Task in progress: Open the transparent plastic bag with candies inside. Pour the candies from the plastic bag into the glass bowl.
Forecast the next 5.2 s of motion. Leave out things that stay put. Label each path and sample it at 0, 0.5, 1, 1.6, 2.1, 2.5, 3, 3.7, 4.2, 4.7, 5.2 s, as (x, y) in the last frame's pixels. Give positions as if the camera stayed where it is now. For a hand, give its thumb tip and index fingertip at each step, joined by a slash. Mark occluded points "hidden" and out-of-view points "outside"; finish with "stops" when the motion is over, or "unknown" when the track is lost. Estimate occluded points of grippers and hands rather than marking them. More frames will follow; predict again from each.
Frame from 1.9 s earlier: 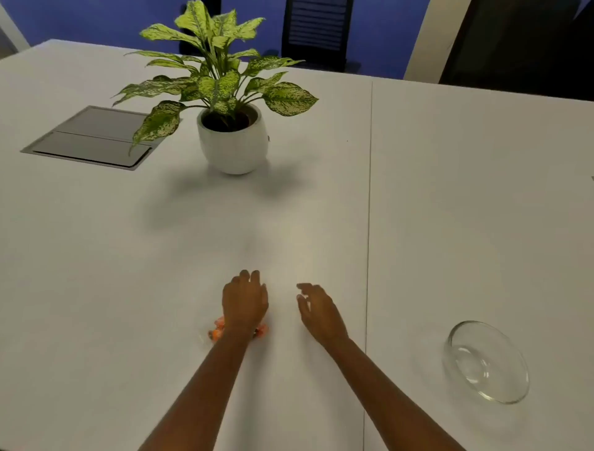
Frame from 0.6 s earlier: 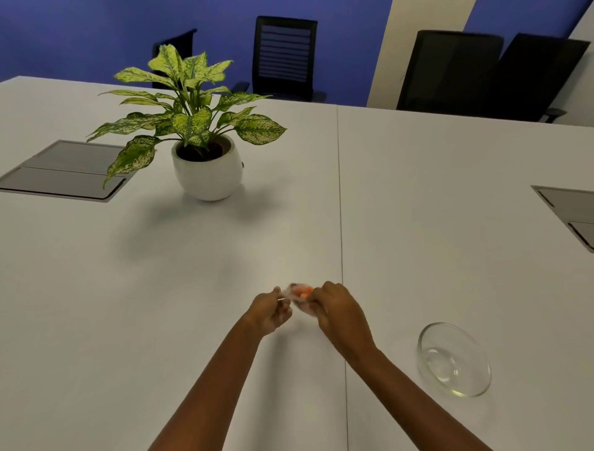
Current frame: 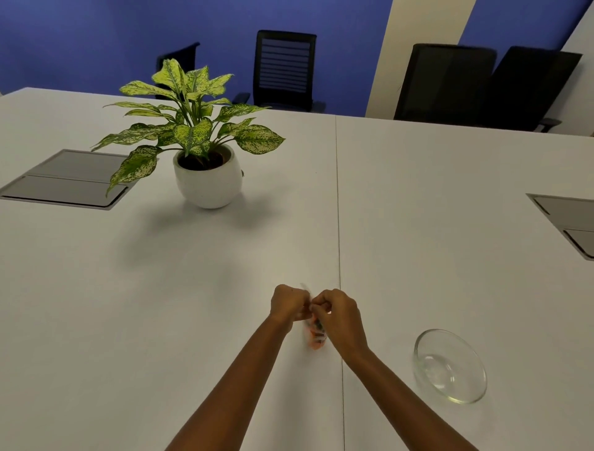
transparent plastic bag: (314, 324) (313, 315) (319, 318) (324, 315) (327, 312) (328, 310) (328, 304) (374, 299) (397, 305) (433, 310) (490, 345)
orange and black candies: (316, 333) (312, 323) (318, 324) (324, 321) (328, 319) (328, 319) (329, 299) (376, 305) (400, 309) (437, 311) (498, 347)
left hand: (306, 302)/(311, 303) (316, 293)/(322, 303) (320, 294)/(318, 299) (321, 287)/(319, 292) (320, 288)/(321, 292) (323, 293)/(324, 298) (305, 284)/(310, 290) (365, 267)/(365, 269) (386, 273)/(385, 273) (422, 281)/(420, 283) (417, 346)/(409, 333)
right hand: (315, 302)/(313, 302) (318, 289)/(317, 297) (326, 294)/(324, 297) (332, 289)/(328, 296) (327, 290)/(332, 294) (334, 293)/(333, 299) (357, 297)/(354, 301) (389, 296)/(353, 291) (417, 293)/(387, 291) (444, 302)/(431, 295) (507, 324)/(506, 323)

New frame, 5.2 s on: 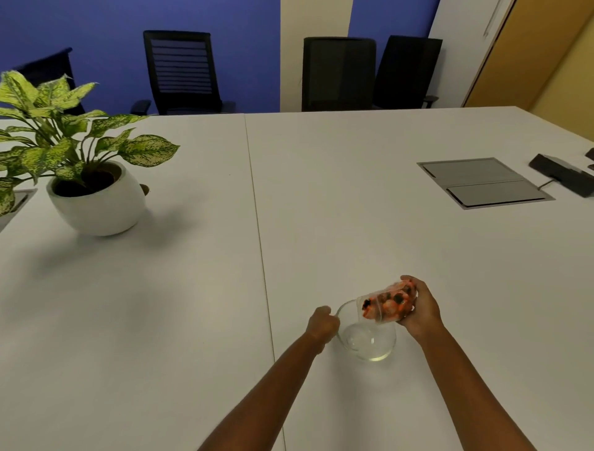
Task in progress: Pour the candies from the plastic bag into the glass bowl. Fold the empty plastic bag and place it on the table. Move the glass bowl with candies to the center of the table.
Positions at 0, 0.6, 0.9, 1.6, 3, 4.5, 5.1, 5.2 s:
transparent plastic bag: (388, 303) (365, 306) (365, 296) (294, 267) (238, 303) (181, 352) stops
orange and black candies: (389, 304) (358, 333) stops
left hand: (336, 321)/(331, 311) (334, 330)/(338, 320) (330, 327)/(332, 320) (280, 279)/(284, 278) (203, 303)/(205, 310) (215, 312)/(212, 302) (328, 303)/(326, 302) (333, 311)/(347, 317)
right hand: (401, 280)/(398, 280) (371, 279)/(360, 277) (376, 267)/(364, 263) (328, 275)/(318, 277) (252, 322)/(256, 304) (271, 304)/(267, 292) (397, 296)/(392, 293) (401, 307)/(394, 304)

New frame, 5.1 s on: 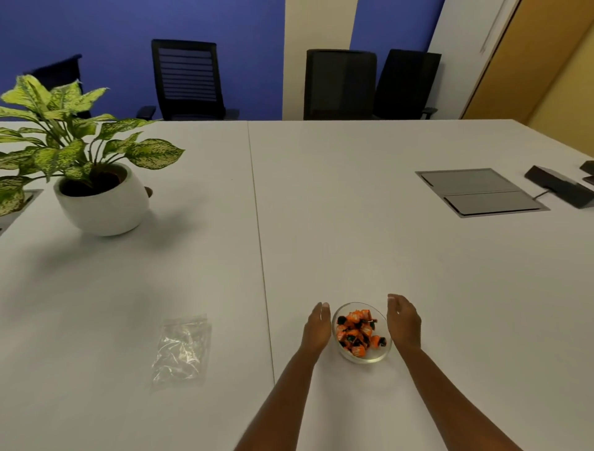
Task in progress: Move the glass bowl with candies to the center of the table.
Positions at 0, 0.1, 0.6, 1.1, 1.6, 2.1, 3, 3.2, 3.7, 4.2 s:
orange and black candies: (359, 333) (359, 333) (362, 330) (337, 294) (277, 225) (261, 192) (247, 181) stops
clear glass bowl: (362, 333) (362, 333) (362, 333) (336, 297) (284, 232) (268, 205) (252, 193) stops
left hand: (327, 305)/(325, 304) (331, 313)/(344, 319) (335, 316)/(337, 310) (308, 289)/(309, 275) (255, 227)/(264, 219) (243, 197)/(253, 198) (234, 187)/(240, 188) stops
right hand: (394, 299)/(389, 297) (398, 311)/(391, 308) (387, 325)/(374, 320) (363, 282)/(349, 279) (312, 221)/(301, 218) (290, 198)/(282, 194) (269, 186)/(264, 185) stops

